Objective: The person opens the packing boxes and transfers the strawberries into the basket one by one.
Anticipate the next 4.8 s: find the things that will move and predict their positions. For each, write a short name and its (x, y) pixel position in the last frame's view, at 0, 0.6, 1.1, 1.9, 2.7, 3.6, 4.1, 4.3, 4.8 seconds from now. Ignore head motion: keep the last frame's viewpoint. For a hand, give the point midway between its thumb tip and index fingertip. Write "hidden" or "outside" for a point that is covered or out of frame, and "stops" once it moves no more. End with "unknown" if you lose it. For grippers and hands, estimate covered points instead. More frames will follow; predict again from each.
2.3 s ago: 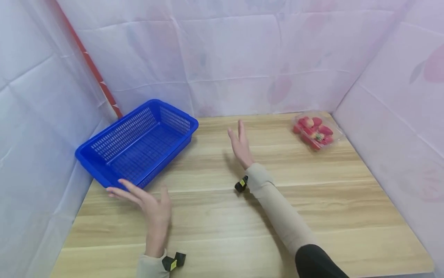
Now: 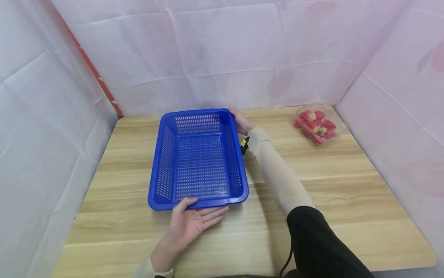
clear plastic strawberry box: (318, 125) (318, 125) (318, 125) (311, 128) (288, 141) (286, 152) stops
left hand: (210, 202) (212, 206) (211, 207) (211, 205) (212, 205) (254, 219) (288, 188) (283, 179) (278, 171)
right hand: (231, 111) (268, 108) (312, 124) (308, 129) (295, 152) (299, 170) (278, 168) stops

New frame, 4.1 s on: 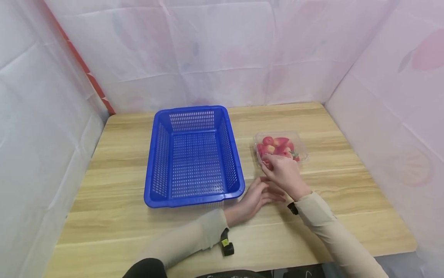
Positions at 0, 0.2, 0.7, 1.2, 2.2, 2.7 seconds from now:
left hand: (281, 184) (276, 175) (271, 167) stops
right hand: (271, 164) (272, 166) (271, 166) (272, 167) (278, 146) (267, 108)

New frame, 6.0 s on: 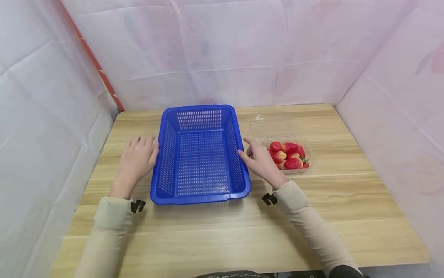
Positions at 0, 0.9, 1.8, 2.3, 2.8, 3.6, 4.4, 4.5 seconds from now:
red strawberry with pale top: (278, 157) (278, 157) (278, 157) (273, 148) (271, 147) (263, 127) (231, 113) (227, 112)
right hand: (248, 145) (247, 146) (285, 150) (284, 151) (286, 149) (275, 132) (242, 121) (239, 120)

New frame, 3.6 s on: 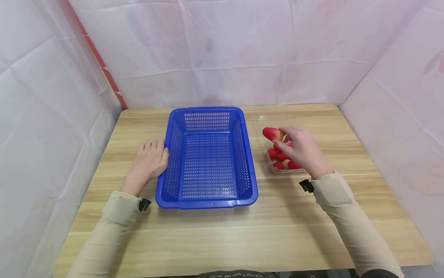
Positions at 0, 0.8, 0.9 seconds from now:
red strawberry with pale top: (273, 134) (239, 120) (235, 118)
right hand: (284, 138) (250, 126) (247, 124)

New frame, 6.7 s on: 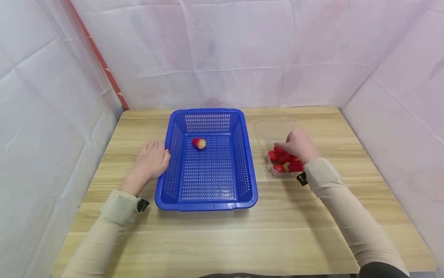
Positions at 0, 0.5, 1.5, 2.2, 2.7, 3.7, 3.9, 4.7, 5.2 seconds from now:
small red strawberry: (279, 149) (278, 150) (280, 150) (282, 146) (278, 142) (258, 131) (254, 128) (231, 125) (220, 127)
right hand: (291, 150) (287, 153) (287, 153) (292, 148) (287, 144) (267, 132) (262, 130) (238, 127) (226, 128)

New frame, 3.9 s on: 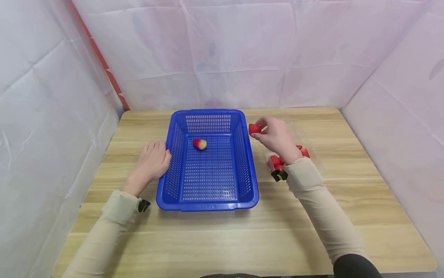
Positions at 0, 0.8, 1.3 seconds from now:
small red strawberry: (255, 129) (232, 126) (221, 128)
right hand: (263, 130) (239, 127) (227, 129)

